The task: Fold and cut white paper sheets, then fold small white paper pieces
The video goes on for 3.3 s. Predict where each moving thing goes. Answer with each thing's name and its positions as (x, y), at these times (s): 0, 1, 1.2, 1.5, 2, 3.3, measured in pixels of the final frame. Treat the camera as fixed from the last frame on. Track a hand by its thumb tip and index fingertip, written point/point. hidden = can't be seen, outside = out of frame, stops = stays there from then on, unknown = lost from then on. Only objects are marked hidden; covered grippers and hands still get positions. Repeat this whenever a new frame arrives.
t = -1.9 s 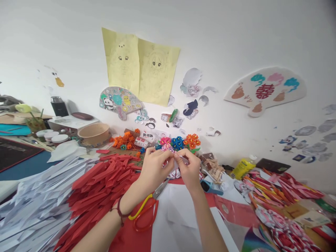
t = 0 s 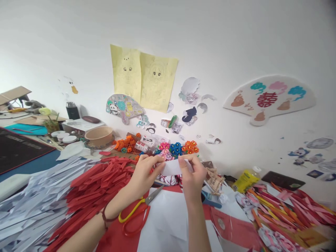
small white paper piece: (172, 167) (162, 189) (155, 187) (148, 180) (148, 185) (156, 162)
left hand: (164, 163)/(165, 166) (160, 172)/(158, 176) (157, 171)/(153, 176) (147, 165)/(145, 172) (143, 165)/(145, 172) (146, 153)/(149, 156)
right hand: (181, 156)/(180, 163) (164, 178)/(162, 183) (160, 177)/(160, 181) (150, 171)/(154, 177) (152, 172)/(154, 179) (153, 176)/(160, 151)

